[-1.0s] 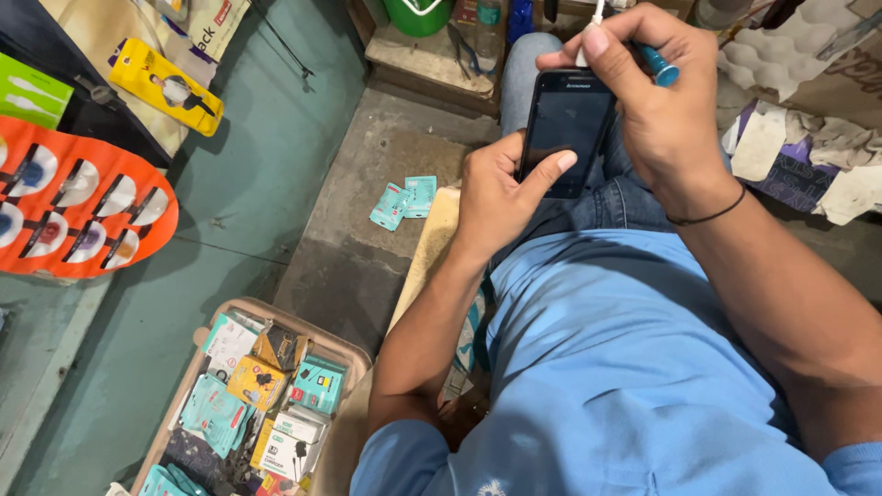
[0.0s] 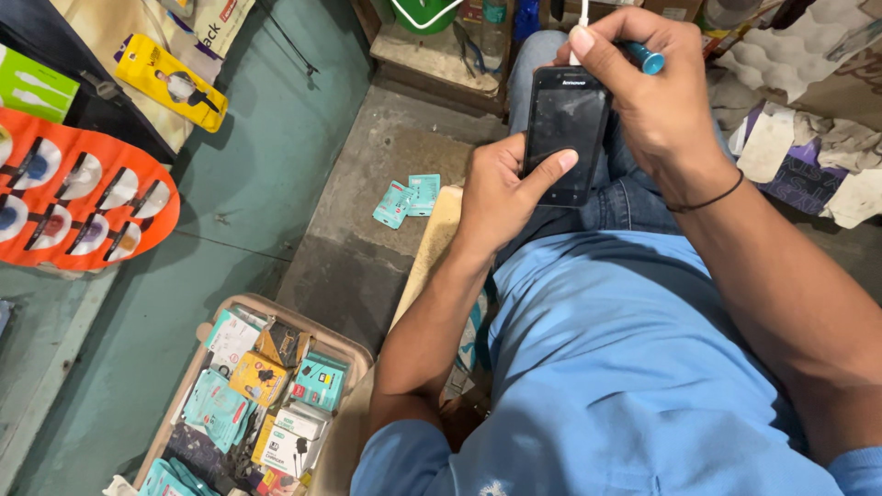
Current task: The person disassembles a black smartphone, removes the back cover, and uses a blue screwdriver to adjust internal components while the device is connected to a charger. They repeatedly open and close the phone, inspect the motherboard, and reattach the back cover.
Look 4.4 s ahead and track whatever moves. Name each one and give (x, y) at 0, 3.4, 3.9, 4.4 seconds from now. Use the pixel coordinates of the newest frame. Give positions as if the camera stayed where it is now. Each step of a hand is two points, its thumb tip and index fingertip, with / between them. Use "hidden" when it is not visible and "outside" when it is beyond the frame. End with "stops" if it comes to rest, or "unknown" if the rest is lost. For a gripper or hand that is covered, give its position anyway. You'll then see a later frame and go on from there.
black smartphone: (566, 136) (528, 106) (516, 101) (506, 97)
blue screwdriver: (642, 55) hidden hidden (619, 93)
left hand: (570, 157)/(572, 151) (539, 127)/(542, 120) (518, 122)/(531, 115) (503, 114)/(516, 114)

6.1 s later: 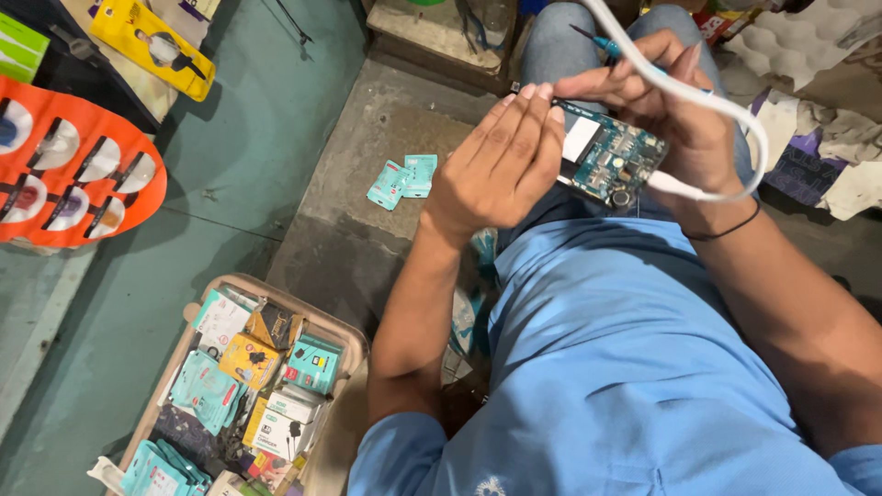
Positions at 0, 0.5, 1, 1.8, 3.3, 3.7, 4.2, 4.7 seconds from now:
black smartphone: (601, 154) (596, 167) (538, 73) (532, 93) (535, 98) stops
blue screwdriver: (613, 50) (658, 68) (698, 46) (675, 108) (688, 106) (686, 104) (685, 100) (680, 92)
white charging cable: (703, 99) (654, 126) hidden hidden (538, 2) (538, 3) (538, 2) outside
left hand: (545, 129)/(551, 112) (544, 134)/(553, 123) (544, 98)/(542, 81) (534, 124)/(544, 114) (535, 126)/(546, 123) (533, 125)/(547, 119) (534, 124)/(547, 115) (542, 122)/(551, 114)
right hand: (692, 55)/(625, 76) (661, 92)/(637, 87) (792, 64)/(672, 40) (654, 106)/(662, 89) (677, 94)/(667, 91) (675, 89)/(669, 88) (673, 84)/(668, 86) (672, 79)/(660, 88)

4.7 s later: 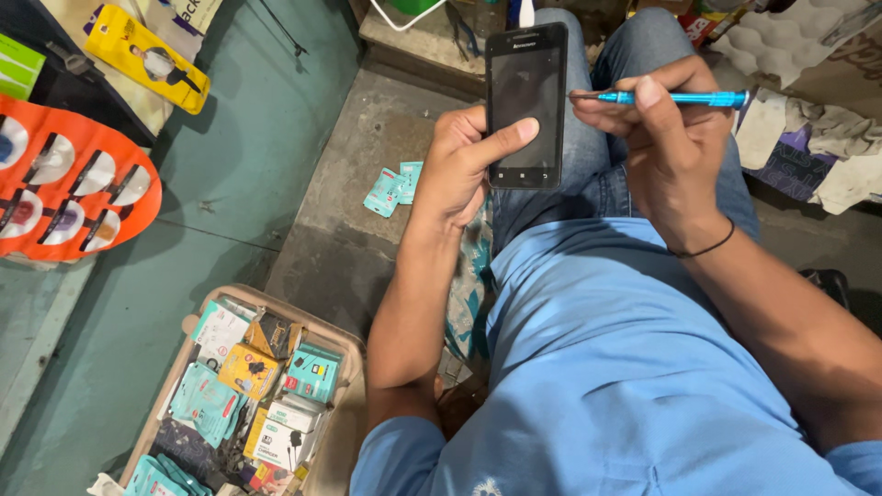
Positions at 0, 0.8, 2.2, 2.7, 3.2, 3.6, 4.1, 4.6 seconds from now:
blue screwdriver: (661, 98) (648, 95) stops
right hand: (652, 85)/(642, 94) (639, 76)/(626, 83) (638, 80)/(623, 88) stops

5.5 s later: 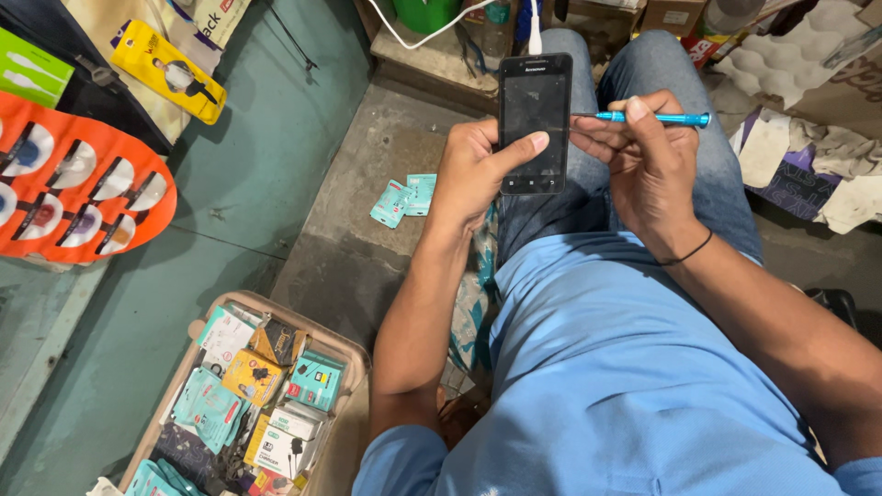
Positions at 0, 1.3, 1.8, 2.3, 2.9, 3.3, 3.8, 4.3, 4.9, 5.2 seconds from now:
blue screwdriver: (646, 118) (647, 118) (646, 117) (645, 117) (645, 118) (646, 118) (645, 117) (645, 117) (645, 115) (662, 102)
right hand: (636, 102)/(623, 110) (638, 102)/(625, 110) (636, 97)/(623, 105) (637, 100)/(624, 108) (637, 101)/(625, 108) (637, 102)/(624, 110) (637, 102)/(624, 110) (638, 102)/(625, 109) (638, 99)/(624, 107) (667, 87)/(644, 95)

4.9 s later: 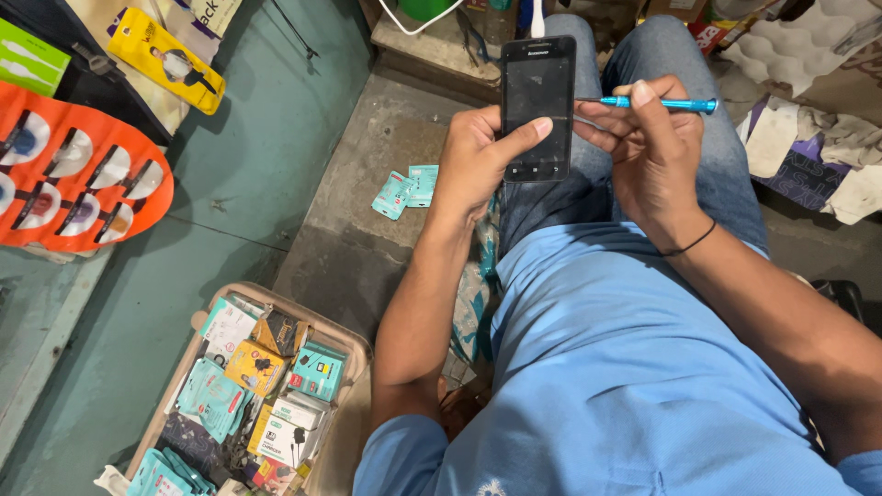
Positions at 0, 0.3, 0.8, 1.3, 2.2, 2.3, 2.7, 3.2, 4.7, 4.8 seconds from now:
black smartphone: (537, 109) (537, 104) (534, 98) (556, 108) (569, 119) stops
blue screwdriver: (650, 103) (667, 89) (650, 111) (626, 114) (647, 44) (646, 44) (643, 49) stops
white charging cable: (436, 18) (433, 17) (535, 14) (569, 21) (596, 23) (595, 22) (602, 2) (590, 32) stops
left hand: (543, 127)/(551, 120) (542, 123)/(550, 116) (542, 123)/(546, 116) (557, 134)/(560, 125) (568, 144)/(570, 139) (569, 143)/(571, 137) (568, 143)/(569, 138) stops
right hand: (643, 87)/(629, 95) (673, 74)/(650, 83) (635, 84)/(609, 89) (592, 101)/(586, 90) (607, 7)/(592, 36) (605, 8)/(591, 39) (602, 9)/(590, 45) (598, 14)/(589, 46) stops

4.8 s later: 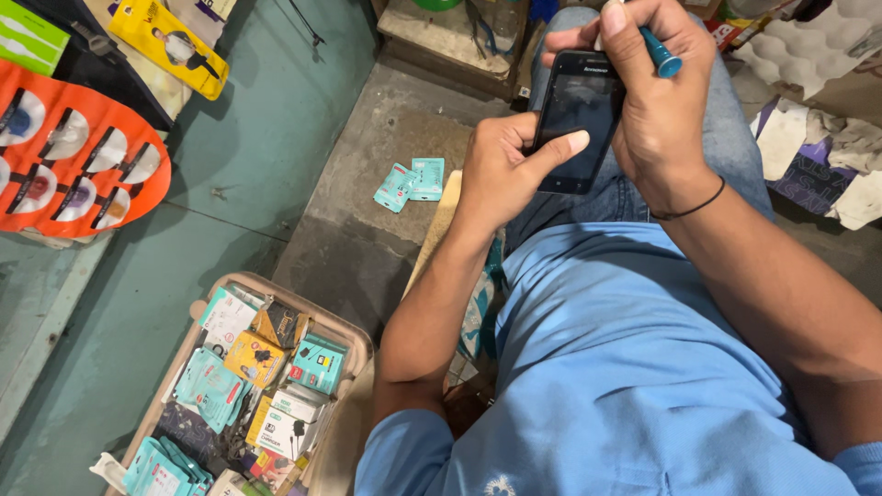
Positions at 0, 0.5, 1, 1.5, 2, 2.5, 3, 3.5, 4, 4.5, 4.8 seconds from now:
black smartphone: (580, 121) (578, 120) (572, 111) (525, 133) (539, 162) (530, 83) (526, 18) outside outside outside outside
blue screwdriver: (657, 52) (656, 51) (654, 30) (582, 35) (582, 68) (599, 57) (610, 1) outside outside outside outside
white charging cable: (604, 28) (599, 37) (588, 32) (528, 61) (454, 21) outside stops
left hand: (580, 140)/(578, 144) (578, 139)/(579, 141) (573, 133)/(578, 129) (535, 154)/(538, 147) (548, 174)/(545, 155) (488, 100)/(525, 80) (449, 31)/outside outside outside outside outside
right hand: (615, 14)/(601, 42) (613, 9)/(602, 35) (599, 3)/(587, 12) (548, 6)/(534, 18) (553, 68)/(559, 75) (548, 97)/(555, 55) (555, 38)/outside outside outside outside outside

